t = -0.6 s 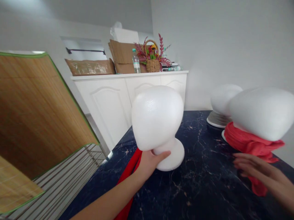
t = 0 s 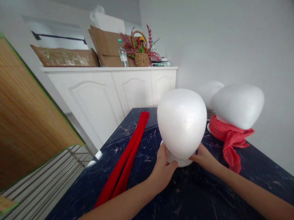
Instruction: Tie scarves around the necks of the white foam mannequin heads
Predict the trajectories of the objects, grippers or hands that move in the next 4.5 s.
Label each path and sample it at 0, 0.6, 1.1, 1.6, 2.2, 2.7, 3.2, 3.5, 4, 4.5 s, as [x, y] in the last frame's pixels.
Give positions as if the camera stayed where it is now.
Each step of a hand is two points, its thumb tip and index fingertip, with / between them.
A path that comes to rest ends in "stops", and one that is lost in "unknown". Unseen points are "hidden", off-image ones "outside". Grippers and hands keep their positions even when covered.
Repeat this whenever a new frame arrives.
long bright red scarf: [127, 158] [127, 158] [144, 120] [134, 138] [113, 154] hidden hidden [234, 133] [213, 142] [193, 188]
left hand: [175, 162]/[168, 139] [152, 133]/[153, 123] [146, 112]/[143, 112] [141, 100]/[140, 102] unknown
right hand: [184, 154]/[184, 134] [191, 157]/[190, 136] unknown

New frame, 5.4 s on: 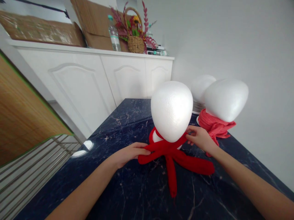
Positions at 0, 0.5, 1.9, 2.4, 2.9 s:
long bright red scarf: [170, 152] [161, 153] [154, 167] [164, 166] [171, 168]
left hand: [152, 153]/[155, 150] [135, 167]/[138, 160] outside unknown
right hand: [187, 137]/[184, 135] [185, 134]/[180, 132] [185, 129]/[181, 129] [182, 134]/[177, 128] unknown

